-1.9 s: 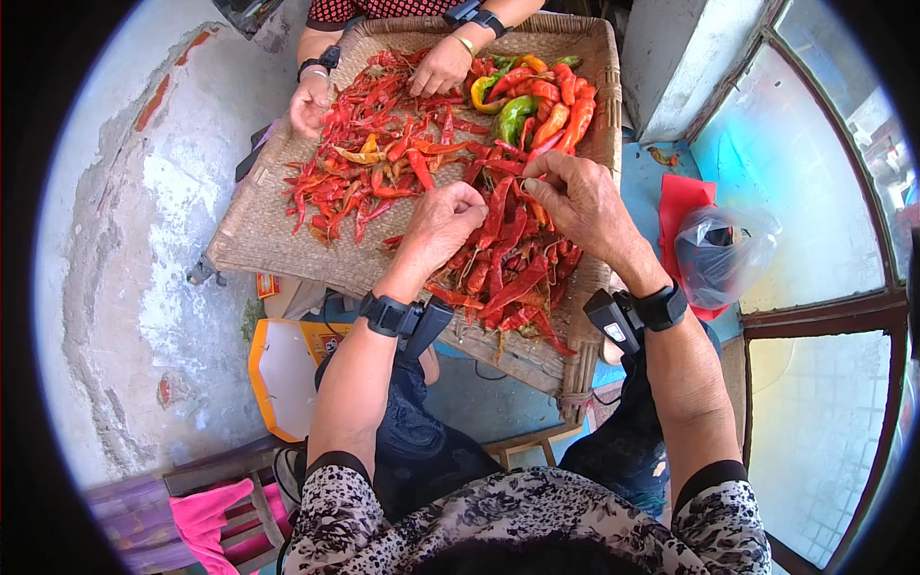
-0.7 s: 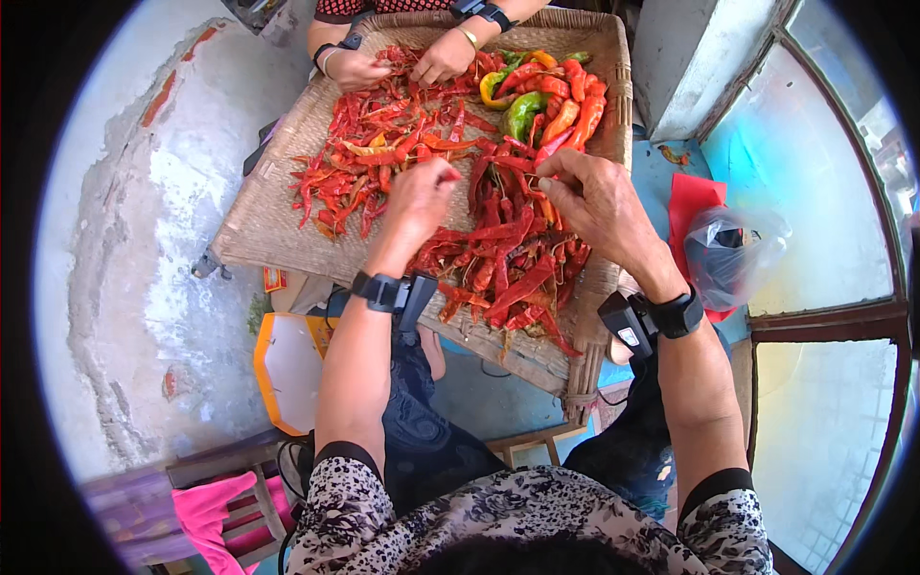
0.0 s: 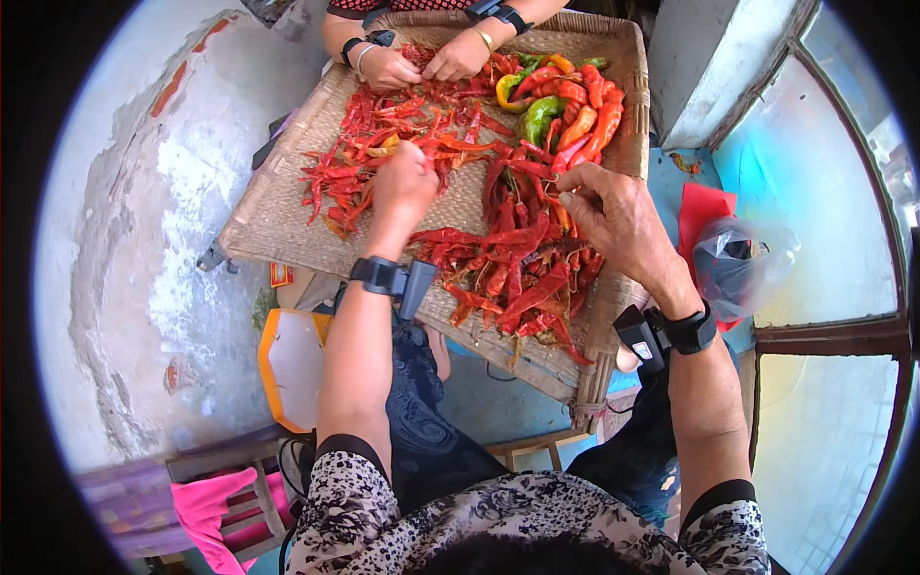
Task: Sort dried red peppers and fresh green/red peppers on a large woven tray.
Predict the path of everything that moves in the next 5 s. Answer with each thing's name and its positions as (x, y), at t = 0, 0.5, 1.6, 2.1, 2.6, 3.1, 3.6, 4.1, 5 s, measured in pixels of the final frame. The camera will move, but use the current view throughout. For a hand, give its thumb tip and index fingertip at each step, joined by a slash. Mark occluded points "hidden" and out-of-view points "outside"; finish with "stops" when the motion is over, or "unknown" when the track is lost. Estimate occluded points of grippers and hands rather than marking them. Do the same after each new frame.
left hand: (431, 168)/(417, 163) (446, 234)/(452, 219) (384, 187)/(377, 182) (441, 210)/(437, 206) (491, 230)/(494, 232) (521, 183)/(520, 185) (548, 126)/(546, 127) (465, 87)/(438, 86) (498, 112)/(495, 113)
right hand: (570, 201)/(573, 192) (577, 206)/(580, 197) (567, 211)/(567, 199) (565, 211)/(565, 200) (552, 214)/(545, 201) (568, 191)/(571, 186) (565, 116)/(558, 109) (651, 164)/(648, 122) (544, 85)/(550, 59)

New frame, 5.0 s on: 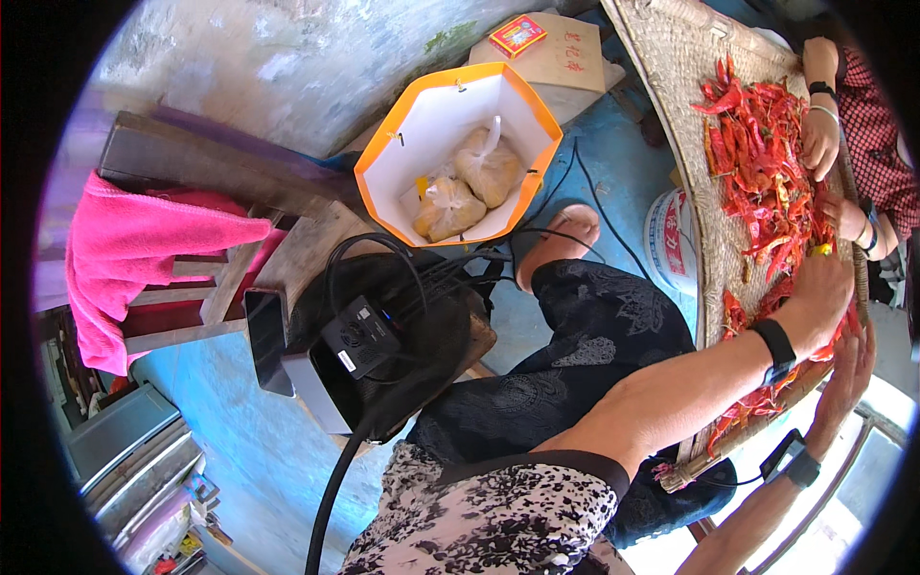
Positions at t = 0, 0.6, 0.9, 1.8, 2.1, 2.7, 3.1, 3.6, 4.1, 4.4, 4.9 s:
left hand: (836, 292)/(833, 285) (782, 360)/(776, 353) (792, 341)/(793, 334) (764, 324)/(754, 293) (775, 315)/(782, 296) (802, 253)/(807, 232) (765, 306)/(769, 284) (783, 314)/(784, 306) (840, 304)/(840, 284) (806, 320)/(805, 296) (804, 218)/(791, 217)
right hand: (857, 334)/(864, 318) (778, 365)/(790, 352) (780, 362)/(786, 351) (802, 383)/(806, 377) (794, 376)/(798, 371) (767, 343)/(780, 344) (775, 349)/(780, 353) (782, 354)/(790, 354) (811, 380)/(807, 375) (811, 368)/(811, 363) (770, 362)/(778, 355)

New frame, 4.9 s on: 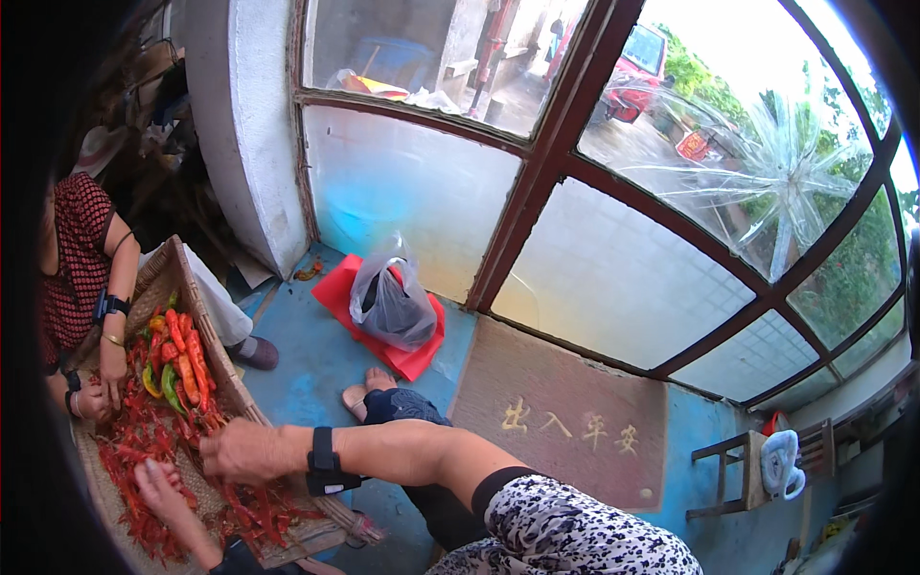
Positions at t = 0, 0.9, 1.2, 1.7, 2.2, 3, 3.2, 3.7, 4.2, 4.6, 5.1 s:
broad dried red pepper: hidden hidden hidden hidden hidden hidden hidden (239, 491) (217, 457) (208, 398) (203, 438)
left hand: (146, 460)/(155, 461) (228, 478)/(210, 459) (223, 471)/(211, 461) (194, 483)/(198, 476) (151, 506)/(135, 498) (223, 499)/(213, 487) (215, 496)/(206, 486) (214, 476)/(196, 453) (207, 468)/(186, 446) (169, 471)/(158, 461) (225, 465)/(223, 464)
right hand: (230, 481)/(222, 469) (232, 471)/(226, 459) (231, 468)/(225, 454) (232, 463)/(222, 448) (224, 445)/(207, 427) (235, 432)/(229, 418) (237, 435)/(228, 420) (243, 423)/(229, 413) (232, 470)/(229, 455) (212, 424)/(224, 429) (215, 454)/(218, 450)

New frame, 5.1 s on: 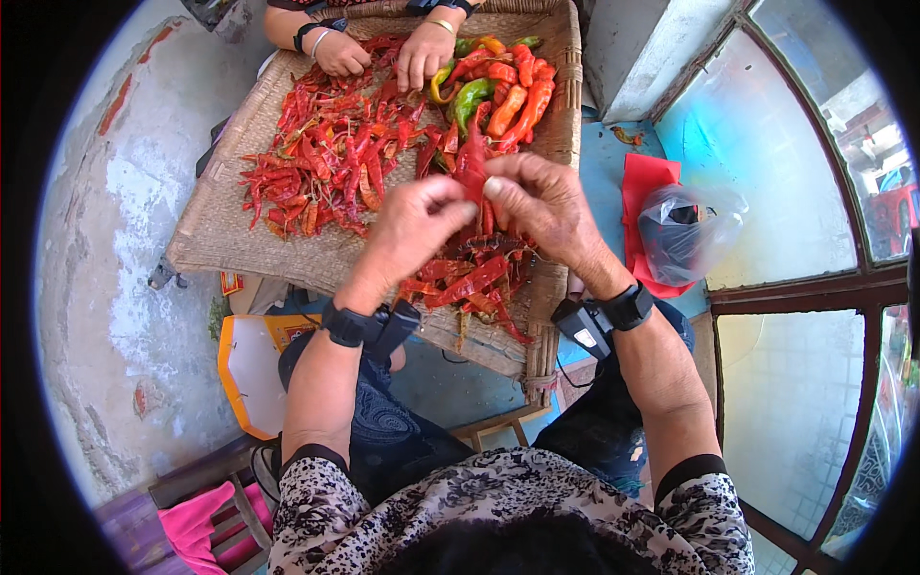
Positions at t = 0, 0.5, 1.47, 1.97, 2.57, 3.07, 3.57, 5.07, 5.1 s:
left hand: (473, 208)/(465, 204) (434, 212)/(413, 216) (408, 206)/(404, 198) unknown
right hand: (486, 192)/(485, 191) (517, 183)/(514, 174) (505, 179)/(517, 179) (468, 206)/(472, 180) (445, 227)/(457, 211) (445, 233)/(450, 215) (447, 235)/(447, 219) (524, 161)/(519, 173) (524, 161)/(519, 173)

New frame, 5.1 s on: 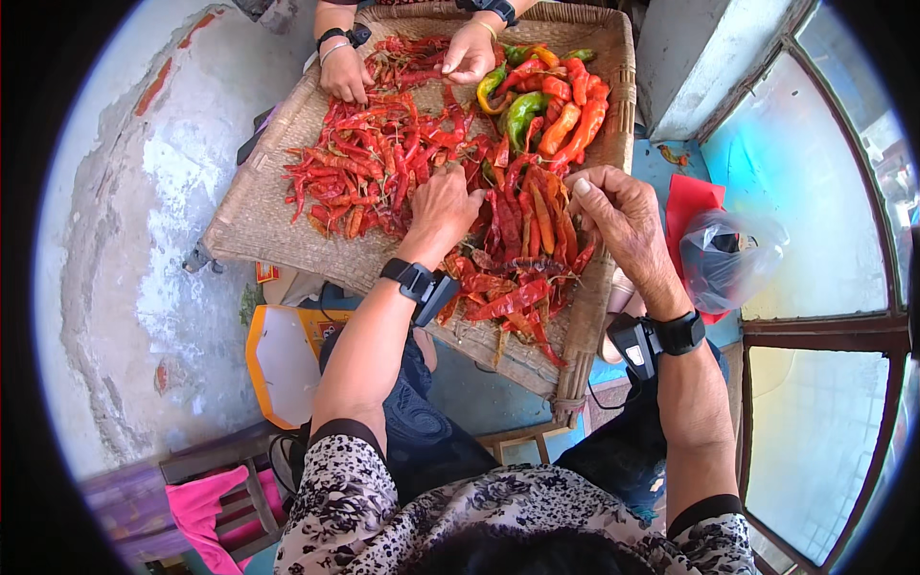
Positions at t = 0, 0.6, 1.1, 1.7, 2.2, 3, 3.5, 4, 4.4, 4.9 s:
left hand: (474, 192)/(457, 178) (430, 169)/(427, 157) (475, 198)/(476, 198) (401, 131)/(399, 123) (431, 259)/(436, 235) (523, 195)/(506, 178) (516, 207)/(518, 183) (504, 191)/(503, 195) (510, 190)/(508, 195) (453, 183)/(450, 196)
right hand: (578, 183)/(572, 194) (576, 192)/(571, 199) (564, 194)/(558, 201) (593, 181)/(590, 185) (556, 207)/(554, 209) (536, 167)/(527, 150) (558, 139)/(550, 127) (549, 142)/(541, 134) (547, 145)/(541, 141) (533, 196)/(527, 187)

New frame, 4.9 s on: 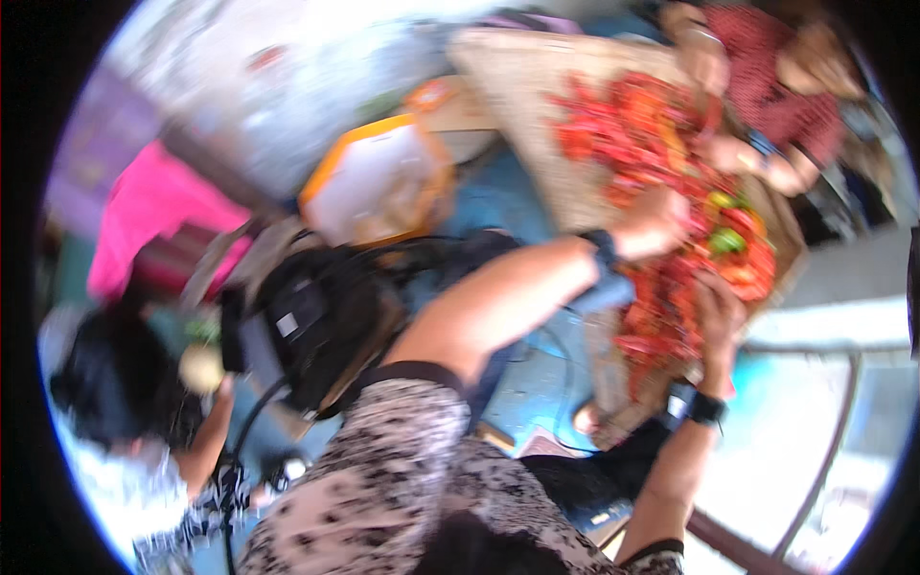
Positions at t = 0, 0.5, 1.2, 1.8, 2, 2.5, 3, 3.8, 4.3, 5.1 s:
dried yellow-orange pepper: hidden hidden hidden hidden hidden hidden hidden (663, 215) (657, 219) (669, 167)
left hand: (678, 229)/(667, 232) (700, 283)/(688, 281) (619, 238)/(634, 238) (665, 178)/(676, 164) (650, 232)/(661, 237) (635, 205)/(645, 194) (641, 142)/(647, 133) (671, 187)/(669, 181) (643, 214)/(641, 203) (656, 161)/(660, 136)
right hand: (700, 288)/(701, 280) (711, 275)/(707, 266) (658, 301)/(666, 300) (693, 290)/(697, 289) (689, 292)/(693, 290) (712, 311)/(715, 311) (709, 314)/(713, 314) (681, 319)/(690, 315) (728, 291)/(722, 298) (729, 280)/(723, 276)

